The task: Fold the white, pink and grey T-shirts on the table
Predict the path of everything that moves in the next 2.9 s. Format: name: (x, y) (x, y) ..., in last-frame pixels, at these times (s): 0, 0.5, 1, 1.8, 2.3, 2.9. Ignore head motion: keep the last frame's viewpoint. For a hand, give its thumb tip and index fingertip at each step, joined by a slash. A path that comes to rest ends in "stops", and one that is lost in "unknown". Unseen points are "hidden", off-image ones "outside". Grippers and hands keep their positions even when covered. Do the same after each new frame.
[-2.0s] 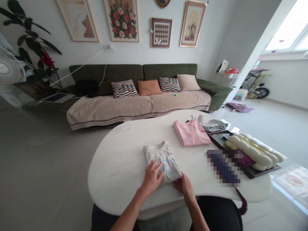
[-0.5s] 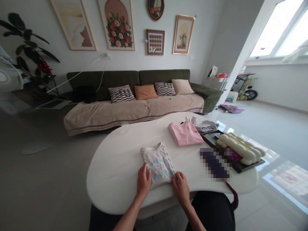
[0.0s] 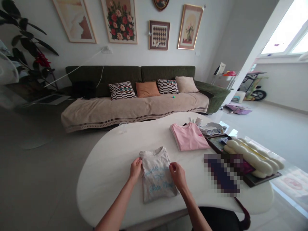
left hand: (143, 160)/(142, 160) (145, 154)/(144, 155) unknown
right hand: (171, 167)/(170, 168) (169, 157)/(167, 153) (170, 162)/(170, 165) (169, 165)/(169, 157) (161, 168)/(165, 156) (175, 181)/(177, 173)

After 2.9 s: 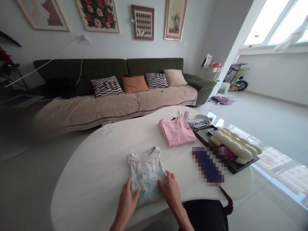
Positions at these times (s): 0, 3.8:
right hand: (162, 179)/(165, 171) outside/(150, 225)

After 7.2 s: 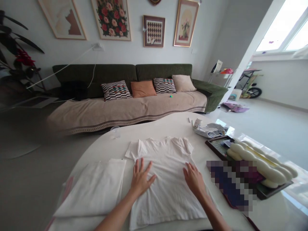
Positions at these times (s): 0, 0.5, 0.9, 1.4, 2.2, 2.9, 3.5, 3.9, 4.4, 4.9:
white T-shirt with colorful cartoon print: (166, 180) (167, 172) (165, 174) (165, 174) (166, 175) (170, 175) (167, 176) (178, 174) (179, 174) (177, 178)
right hand: (183, 169)/(183, 163) (177, 144)/(180, 139) (164, 147)/(167, 140) (172, 147)/(175, 141) (170, 161)/(173, 152) (138, 214)/(139, 186) (147, 216)/(140, 209) (170, 200)/(169, 204) (167, 214)/(164, 195) (204, 189)/(206, 181)

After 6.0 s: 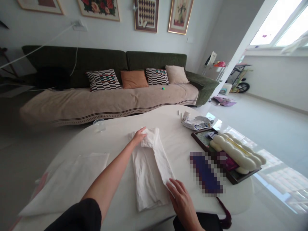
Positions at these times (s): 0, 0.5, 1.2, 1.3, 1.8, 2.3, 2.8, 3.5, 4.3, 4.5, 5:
white T-shirt with colorful cartoon print: (152, 170) (150, 168) (151, 163) (151, 162) (147, 177) (134, 202) (130, 184) (129, 185) (135, 201) outside (144, 184)
left hand: (147, 136)/(146, 128) (137, 139)/(136, 132) (160, 141)/(158, 133) (158, 139)/(157, 131) (153, 155)/(152, 143) outside/(140, 227) (132, 160)/(133, 160) (142, 172)/(142, 159) (131, 168)/(131, 167) (125, 167)/(131, 162) (122, 178)/(123, 167)
right hand: (174, 194)/(165, 184) (163, 195)/(159, 185) (160, 191)/(159, 176) (160, 192)/(159, 177) (156, 210)/(157, 187) outside/(156, 222) (154, 156)/(152, 156) (144, 171)/(143, 159) (126, 192)/(136, 169) (136, 179)/(138, 164) (162, 160)/(165, 151)

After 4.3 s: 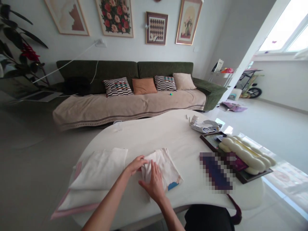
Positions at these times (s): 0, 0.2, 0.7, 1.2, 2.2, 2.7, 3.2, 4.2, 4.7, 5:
white T-shirt with colorful cartoon print: (165, 170) (156, 175) (167, 165) (173, 146) (184, 132) stops
white T-shirt with navy number 7: (100, 169) (100, 169) (100, 169) (100, 169) (101, 171) (107, 175) (147, 162) (156, 170) stops
left hand: (148, 161)/(148, 161) (148, 156)/(151, 154) (142, 168)/(142, 160) (143, 177)/(145, 166) unknown
right hand: (145, 180)/(153, 162) (155, 168)/(154, 157) (175, 156)/(177, 148) (165, 157)/(168, 148) (126, 158)/(125, 151) (122, 166)/(117, 163) (177, 155)/(171, 152) (200, 196)/(196, 193) (178, 187)/(178, 173) (180, 167)/(178, 162)

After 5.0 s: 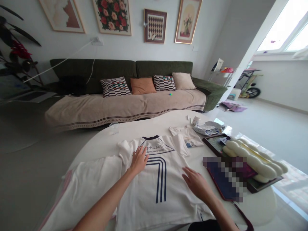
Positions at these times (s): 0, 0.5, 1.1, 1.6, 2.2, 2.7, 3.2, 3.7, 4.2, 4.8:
white T-shirt with navy number 7: (155, 178) (154, 170) (156, 170) (157, 175) (156, 170) (152, 173) (150, 178) (151, 173) (158, 174) (156, 179)
left hand: (148, 156)/(147, 148) (152, 148)/(148, 140) (157, 162)/(156, 150) (163, 170)/(160, 156) (191, 154)/(187, 147) (156, 140)/(159, 141) (148, 146)/(149, 137) (168, 152)/(166, 144) (146, 139)/(145, 136) (125, 144)/(125, 144)
right hand: (182, 176)/(180, 169) (163, 147)/(166, 140) (185, 148)/(190, 149) (188, 149)/(190, 149) (196, 195)/(204, 203) (177, 213)/(170, 198) (166, 222)/(162, 202) (161, 195)/(163, 177) (161, 196)/(164, 179) (137, 220)/(134, 221)

